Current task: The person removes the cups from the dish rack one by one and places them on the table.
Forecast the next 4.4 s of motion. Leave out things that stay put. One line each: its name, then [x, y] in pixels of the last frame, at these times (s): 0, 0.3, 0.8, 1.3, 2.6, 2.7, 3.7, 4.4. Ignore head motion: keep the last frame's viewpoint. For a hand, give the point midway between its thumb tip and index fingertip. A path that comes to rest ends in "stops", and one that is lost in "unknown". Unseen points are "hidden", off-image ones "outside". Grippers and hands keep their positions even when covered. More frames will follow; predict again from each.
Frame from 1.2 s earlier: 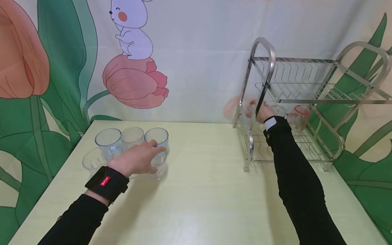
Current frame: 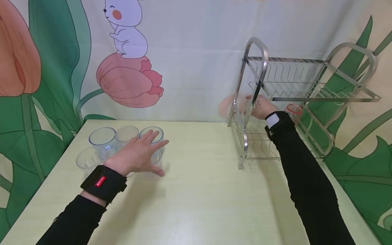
clear smooth cup: [246, 111] [248, 111] [257, 119] [268, 128] [286, 130] [281, 129] [225, 131] [206, 137]
left hand: [165, 154] [169, 155] [174, 156] [182, 155] [186, 141] [185, 140] [186, 139] [189, 137]
right hand: [235, 108] [236, 109] [244, 114] [257, 122] [285, 126] [281, 124] [231, 122] [210, 128]

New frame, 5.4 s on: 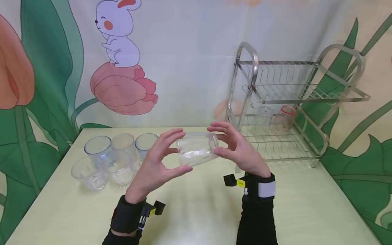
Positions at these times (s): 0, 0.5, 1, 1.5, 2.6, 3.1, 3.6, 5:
clear smooth cup: [198, 148] [183, 156] [161, 166] [140, 176] [97, 192] [88, 195] [85, 196] [83, 199]
left hand: [184, 149] [172, 155] [155, 161] [136, 169] [103, 183] [100, 184] stops
right hand: [206, 135] [223, 130] [244, 128] [252, 125] [248, 117] [243, 112] [248, 113] [244, 115]

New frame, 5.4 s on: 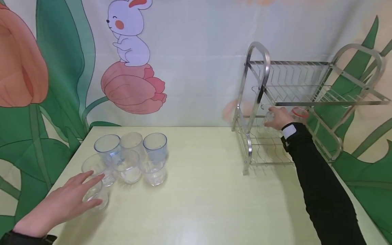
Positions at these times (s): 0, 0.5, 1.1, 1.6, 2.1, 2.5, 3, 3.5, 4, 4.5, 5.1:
clear faceted cup: [270, 119] [273, 123] [276, 131] [287, 137] [281, 135] [271, 134] [258, 134] [247, 140] [234, 140] [229, 142] [227, 144]
left hand: [109, 183] [117, 176] [138, 168] [150, 162] [169, 153] [186, 143] [185, 133] [203, 140] [209, 139] [210, 139] [212, 142]
right hand: [255, 117] [258, 119] [262, 127] [274, 127] [278, 127] [272, 125] [261, 126] [250, 132] [239, 132] [233, 134] [231, 137]

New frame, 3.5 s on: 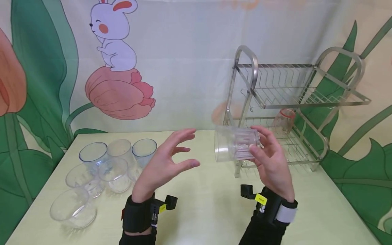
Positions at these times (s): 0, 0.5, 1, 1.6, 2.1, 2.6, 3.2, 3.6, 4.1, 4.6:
clear faceted cup: [237, 144] [224, 145] [219, 146] [217, 149] [207, 158] [182, 172] [149, 190] [135, 195] [118, 200] [111, 201]
left hand: [193, 144] [199, 144] [200, 144] [202, 147] [196, 154] [177, 166] [150, 180] [140, 185] [127, 191] [123, 190]
right hand: [240, 135] [229, 136] [223, 138] [221, 140] [227, 137] [238, 135] [254, 125] [253, 119] [262, 119] [263, 118]

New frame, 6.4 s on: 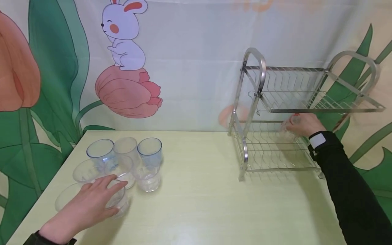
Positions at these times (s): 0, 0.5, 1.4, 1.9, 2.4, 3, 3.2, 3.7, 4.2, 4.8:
clear faceted cup: [114, 199] [112, 199] [103, 202] stops
pink transparent cup: [290, 128] [291, 130] [289, 145] [267, 165] [234, 187] [222, 189] [221, 191] [214, 194] [200, 196] [170, 196]
left hand: [128, 189] [127, 191] [145, 182] [158, 174] [178, 179] [198, 182] [200, 184] [199, 188] [189, 189] [169, 188]
right hand: [275, 124] [277, 126] [279, 138] [263, 156] [233, 172] [224, 175] [222, 176] [216, 180] [216, 178] [227, 176]

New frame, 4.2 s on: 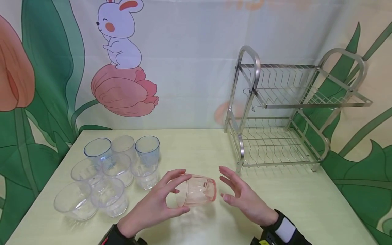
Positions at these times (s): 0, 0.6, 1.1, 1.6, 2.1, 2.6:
pink transparent cup: [198, 191] [169, 191] [155, 194] [146, 193] [144, 193] [143, 194]
left hand: [187, 185] [167, 184] [160, 187] [155, 184] stops
right hand: [213, 173] [224, 171] [224, 170] [224, 168] [222, 164] [217, 161]

